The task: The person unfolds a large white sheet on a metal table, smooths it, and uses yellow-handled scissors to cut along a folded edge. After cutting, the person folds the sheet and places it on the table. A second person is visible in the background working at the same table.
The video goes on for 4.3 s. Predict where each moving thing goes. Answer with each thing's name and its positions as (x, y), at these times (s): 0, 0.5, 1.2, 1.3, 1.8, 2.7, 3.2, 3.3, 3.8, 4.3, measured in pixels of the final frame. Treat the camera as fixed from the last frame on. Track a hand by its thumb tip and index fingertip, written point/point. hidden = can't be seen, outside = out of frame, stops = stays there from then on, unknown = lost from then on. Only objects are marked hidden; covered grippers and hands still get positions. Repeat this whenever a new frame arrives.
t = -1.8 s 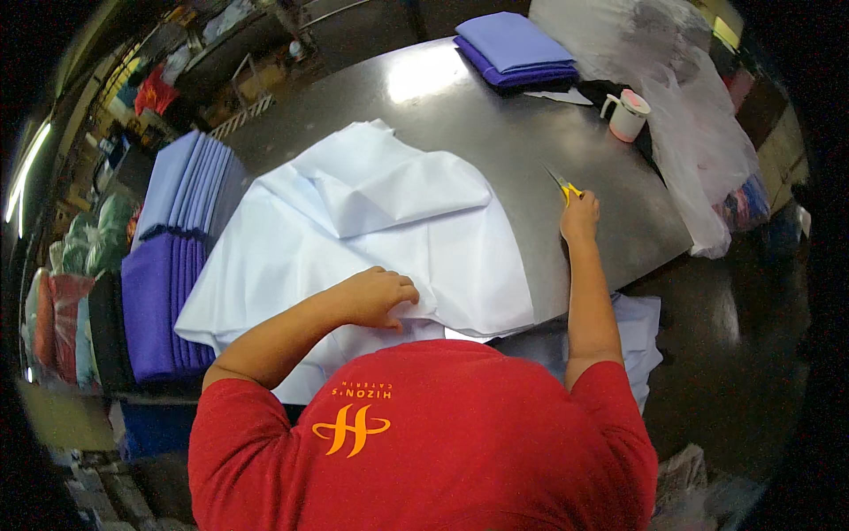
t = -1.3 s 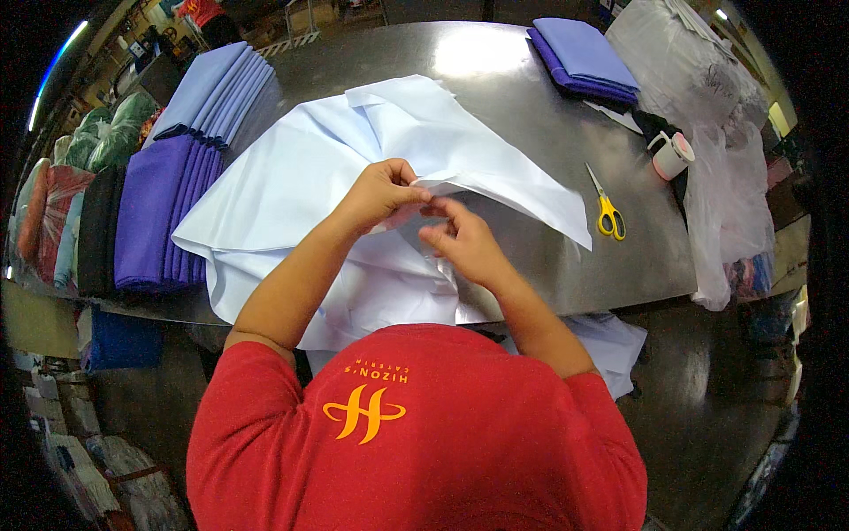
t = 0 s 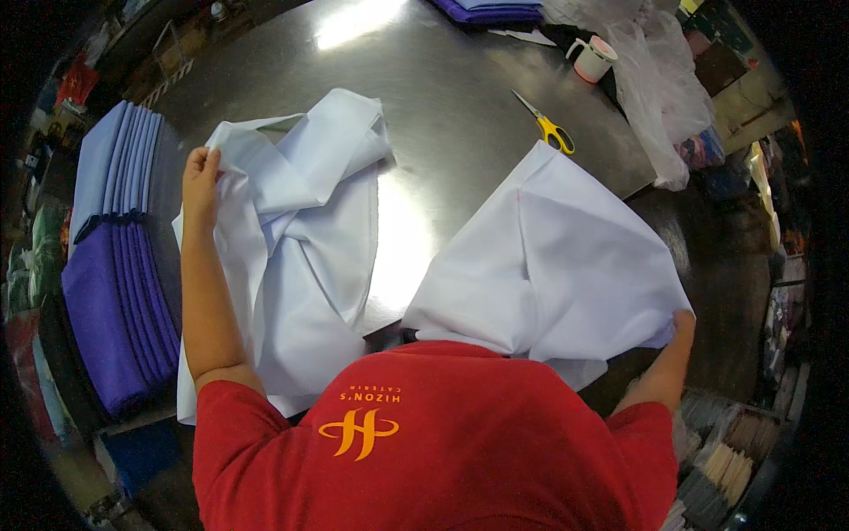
large white sheet: (292, 239) (332, 237) (409, 344) (404, 373) (504, 405) (491, 405) (463, 352) (411, 335) (554, 279) (565, 285)
large white sheet: (550, 265) (566, 276) (615, 283) stops
left hand: (213, 150)/(216, 154) (247, 190)/(248, 193) (546, 303)/(540, 291) (500, 347)/(496, 335) (373, 420)/(366, 416) (382, 454)/(373, 440) (198, 405)/(178, 384) (224, 399)/(198, 394) (510, 274)/(502, 273) (541, 265)/(532, 263)
right hand: (680, 300)/(685, 300) (587, 269)/(586, 259) (560, 265)/(550, 255) (562, 303)/(551, 301) (791, 246)/(796, 223) (617, 226)/(612, 213) (549, 263)/(544, 260) (552, 259)/(548, 254) (598, 236)/(593, 227) (578, 264)/(581, 235)

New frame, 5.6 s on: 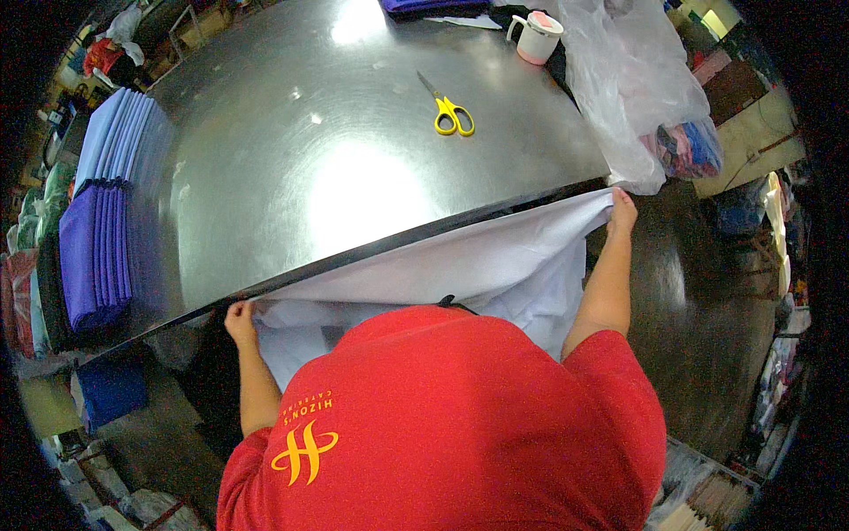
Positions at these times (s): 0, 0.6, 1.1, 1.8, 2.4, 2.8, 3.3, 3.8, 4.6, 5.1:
large white sheet: (438, 272) (439, 270) (489, 261) (437, 267) (382, 278) (358, 276) (357, 278) (403, 281) (332, 306) (298, 378)
left hand: (248, 301)/(247, 305) (246, 318)/(244, 318) (265, 309)/(261, 306) (187, 326)/(185, 324) (199, 312)/(196, 306) (192, 296)/(190, 297) (193, 295)/(189, 297) (192, 317)/(187, 318) (274, 281)/(270, 271) (278, 341)/(272, 334)
right hand: (613, 186)/(613, 185) (613, 167)/(616, 167) (781, 166)/(782, 157) (609, 172)/(612, 172) (625, 178)/(621, 180) (630, 182)/(630, 187) (627, 180)/(626, 184) (616, 181)/(615, 181) (494, 163)/(490, 147) (286, 336)/(289, 331)

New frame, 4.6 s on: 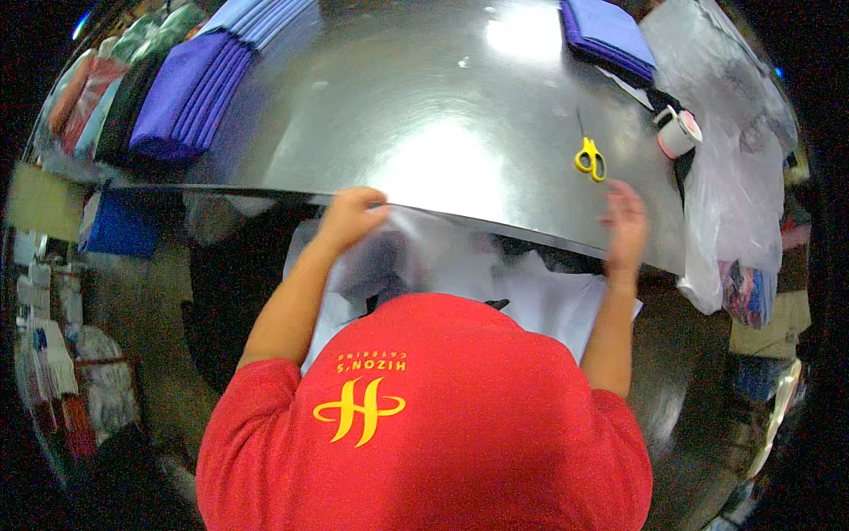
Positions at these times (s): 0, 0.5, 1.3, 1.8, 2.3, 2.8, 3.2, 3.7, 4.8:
large white sheet: (418, 259) (361, 306) (496, 316) (447, 308) (509, 291) (473, 267) (456, 250) (455, 251) (475, 283)
left hand: (377, 210)/(377, 199) (365, 262)/(361, 254) (330, 262)/(332, 261) (221, 214)/(220, 209) (253, 204)/(250, 200) (276, 185)/(273, 181) (277, 176)/(273, 175) (269, 175)/(266, 176) (393, 229)/(392, 223)
right hand: (611, 212)/(612, 197) (375, 261)/(378, 259) unknown

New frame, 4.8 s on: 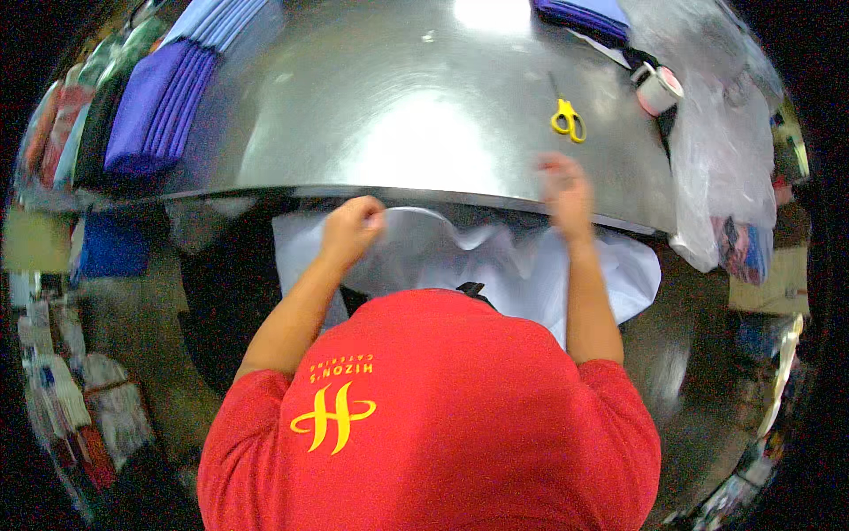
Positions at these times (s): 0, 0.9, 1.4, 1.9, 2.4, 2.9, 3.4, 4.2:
large white sheet: (458, 255) (325, 308) (541, 163) (421, 271) (491, 265) (507, 255) (443, 235) (447, 237)
left hand: (369, 214)/(367, 209) (282, 315)/(271, 310) (293, 298)/(294, 294) (128, 279)/(130, 266) (248, 223)/(245, 221) (241, 222)/(239, 220) (258, 198)/(254, 198) (261, 192)/(258, 194)
right hand: (545, 191)/(544, 174) (301, 206)/(300, 196) unknown

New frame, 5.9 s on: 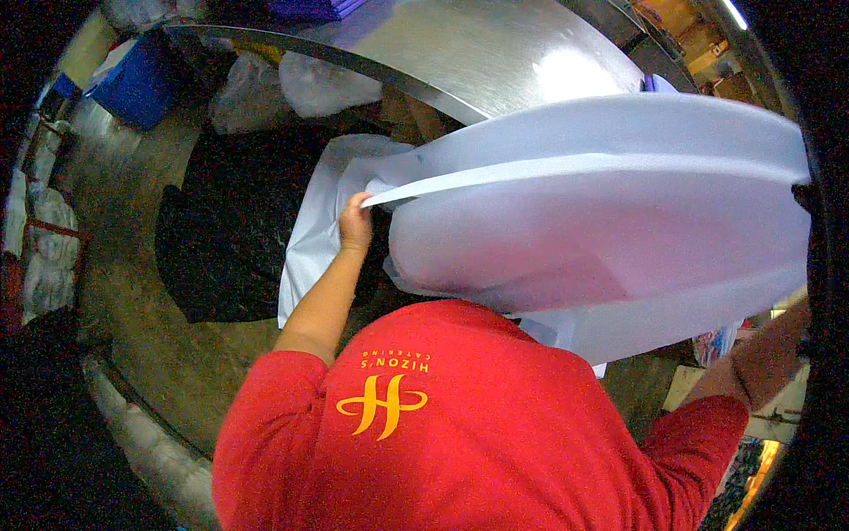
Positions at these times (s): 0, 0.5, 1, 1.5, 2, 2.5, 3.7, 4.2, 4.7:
large white sheet: (584, 219) (553, 236) (555, 246) (565, 241) (519, 209) (516, 204) (425, 273) (496, 233) (560, 300)
left hand: (366, 208)/(368, 196) (215, 137)/(213, 129) (321, 107)/(315, 107) (342, 98)/(334, 97) (368, 94)/(359, 94) (369, 88)/(362, 89) (411, 211)/(409, 207) (271, 214)/(270, 206) (256, 191)/(261, 177)

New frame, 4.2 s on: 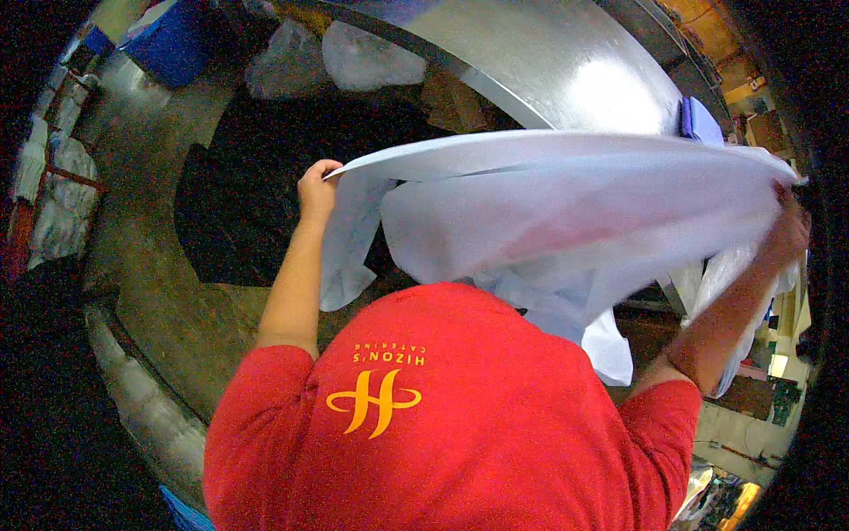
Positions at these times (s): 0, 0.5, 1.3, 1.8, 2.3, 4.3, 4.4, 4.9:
large white sheet: (557, 212) (590, 294) (592, 276) (575, 252) (560, 232) (460, 181) (471, 174) (553, 233)
left hand: (340, 172)/(340, 164) (331, 147)/(337, 137) (400, 107)/(393, 107) (432, 105)/(424, 103) (447, 96)/(437, 96) (342, 174)/(337, 165) (336, 175)/(332, 166) (367, 122)/(369, 118)
right hand: (792, 184)/(789, 179) (767, 391)/(769, 396) (681, 332)/(680, 335) (677, 341)/(677, 350) (682, 342)/(680, 347) (564, 45)/(560, 38) (624, 51)/(622, 44) (766, 347)/(765, 351)

